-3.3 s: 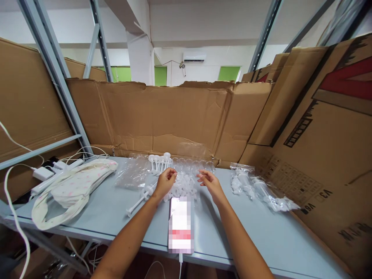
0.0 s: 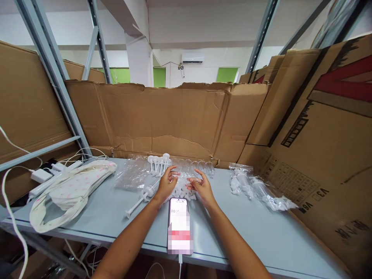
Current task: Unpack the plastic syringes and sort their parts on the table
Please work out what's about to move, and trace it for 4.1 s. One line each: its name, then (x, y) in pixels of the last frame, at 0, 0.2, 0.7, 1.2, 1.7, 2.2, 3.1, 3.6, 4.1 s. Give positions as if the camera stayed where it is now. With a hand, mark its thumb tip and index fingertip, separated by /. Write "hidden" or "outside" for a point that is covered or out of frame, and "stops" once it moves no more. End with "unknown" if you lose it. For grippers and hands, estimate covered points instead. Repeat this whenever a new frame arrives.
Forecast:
clear plastic bag: (183, 174) (183, 173) (182, 172) (144, 155) (134, 172) stops
clear syringe barrel: (148, 193) (148, 193) (148, 193) (148, 193) (148, 193) (153, 189) (188, 187) (198, 175) (197, 176)
white syringe plunger: (134, 207) (134, 207) (134, 207) (134, 207) (134, 207) hidden hidden (211, 167) (211, 171)
left hand: (178, 177)/(177, 168) (176, 176)/(177, 168) (170, 175)/(177, 167) (128, 170)/(134, 162) (122, 175)/(122, 170) (154, 192)/(150, 184) (168, 180)/(183, 177) (180, 174)/(181, 169) (185, 186)/(185, 180)
right hand: (190, 179)/(195, 169) (191, 178)/(195, 169) (194, 177)/(192, 169) (196, 177)/(193, 172) (194, 179)/(190, 177) (194, 179)/(190, 178) (194, 185)/(186, 173) (198, 181)/(195, 176) (198, 179)/(197, 178)

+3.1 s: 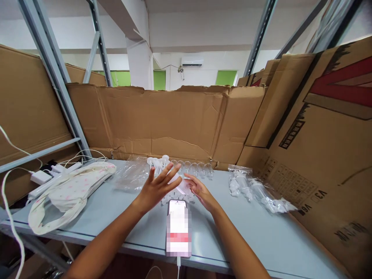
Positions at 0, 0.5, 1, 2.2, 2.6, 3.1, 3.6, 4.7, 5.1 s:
clear syringe barrel: (181, 187) (194, 177) (194, 177) (194, 183) (190, 181) (191, 183) (187, 183) (188, 181) (189, 180)
white syringe plunger: hidden (209, 169) (210, 172) (211, 177) (206, 178) (208, 175) stops
left hand: (166, 182)/(181, 178) (178, 175)/(180, 170) (184, 188)/(184, 181) (182, 186)/(180, 203) (183, 192)/(180, 183) (181, 186)/(180, 199) (184, 191)/(180, 185) (177, 180)/(181, 191) (179, 182)/(178, 186)
right hand: (192, 186)/(185, 174) (197, 183)/(193, 177) (196, 181)/(195, 180) (196, 191)/(192, 181) (191, 181)/(191, 184) (192, 184)/(191, 181) (191, 185)/(191, 177) stops

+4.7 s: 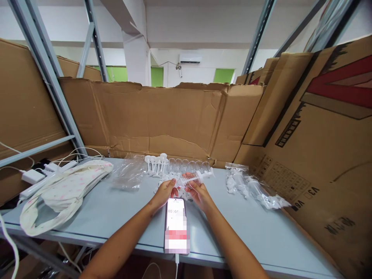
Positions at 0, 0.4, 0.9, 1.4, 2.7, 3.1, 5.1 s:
clear syringe barrel: (188, 180) (189, 179) (195, 176) (195, 176) (185, 197) (187, 193) hidden
white syringe plunger: (205, 175) (207, 173) (211, 171) (210, 172) (173, 181) (157, 157) (155, 162)
left hand: (175, 179)/(179, 189) (177, 181)/(176, 184) (155, 179)/(158, 175) (157, 181)/(160, 176) (173, 171)/(179, 172) (157, 151)/(159, 151) (164, 185)/(167, 182)
right hand: (190, 182)/(189, 174) (191, 180)/(190, 174) (194, 178)/(193, 172) (193, 179)/(192, 174) (180, 191)/(176, 190) (185, 186)/(184, 187) unknown

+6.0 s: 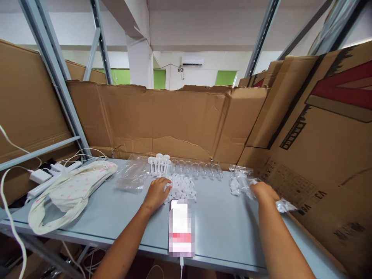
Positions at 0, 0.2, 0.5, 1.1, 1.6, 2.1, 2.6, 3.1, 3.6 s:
clear plastic bag: (241, 177) (241, 177) (241, 178) (235, 162) (184, 179) (185, 179) (183, 175) (191, 177) (189, 177)
clear syringe with white plunger: hidden hidden (243, 185) (236, 165) (184, 182) (181, 175) (178, 173) (183, 178) (183, 181)
bunch of small white nozzles: (235, 187) (235, 187) (234, 187) (230, 179) (198, 209) (196, 195) (205, 191) (210, 189) (211, 190)
left hand: (170, 186)/(172, 184) (170, 187)/(172, 183) (170, 187)/(172, 184) (170, 186)/(173, 179) (165, 176)/(169, 168) (158, 169)/(164, 165) (168, 178)/(161, 165) (172, 186)/(172, 181) (167, 179)/(165, 179)
right hand: (252, 186)/(255, 187) (254, 186)/(256, 186) (243, 179)/(251, 185) (233, 170)/(243, 170) (196, 193)/(191, 180) (221, 177)/(199, 170) (202, 180)/(201, 178) (209, 177)/(207, 176) (209, 177)/(204, 174)

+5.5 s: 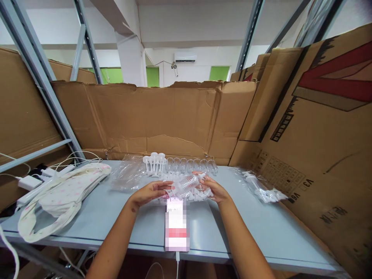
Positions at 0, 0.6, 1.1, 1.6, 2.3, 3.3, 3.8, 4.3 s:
clear plastic bag: (189, 186) (185, 180) (189, 159) (197, 151) (190, 160) (185, 175) (190, 165) (193, 165)
clear syringe with white plunger: (185, 184) (173, 177) (142, 172) (142, 190) (137, 190) stops
bunch of small white nozzles: (202, 194) (204, 189) (208, 178) (213, 175) (207, 179) (199, 184) (197, 170) (196, 173)
left hand: (167, 194)/(173, 183) (160, 181)/(161, 175) (135, 182)/(133, 176) (135, 197)/(134, 192) (151, 182)/(152, 176) (161, 166)/(168, 165) (163, 166)/(170, 163) (170, 172)/(175, 170)
right hand: (200, 181)/(194, 173) (204, 177)/(199, 168) (213, 171)/(211, 163) (217, 170)/(215, 162) (213, 170)/(209, 163) (209, 169)/(199, 164) (203, 175)/(199, 164) (203, 170)/(201, 162)

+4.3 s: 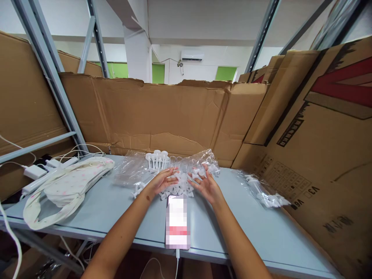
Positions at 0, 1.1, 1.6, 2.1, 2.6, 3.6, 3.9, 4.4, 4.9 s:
clear plastic bag: (196, 165) (207, 161) (213, 159) (201, 160) (201, 155) (204, 160) (214, 161) (204, 161) (186, 175)
bunch of small white nozzles: (199, 173) (185, 183) (185, 183) hidden hidden hidden hidden hidden hidden
left hand: (173, 170)/(178, 168) (175, 179)/(178, 175) (175, 171)/(176, 166) (174, 172)/(179, 170) (172, 169)/(176, 170) (176, 185)/(182, 179) (176, 185)/(180, 178) (180, 190)/(182, 174) (162, 161)/(171, 165)
right hand: (207, 171)/(204, 163) (222, 167)/(219, 161) (227, 167)/(225, 162) (215, 168)/(211, 161) (213, 172)/(208, 161) (209, 171)/(207, 168) (221, 170)/(219, 166) (219, 170)/(217, 165) (198, 182)/(191, 183)

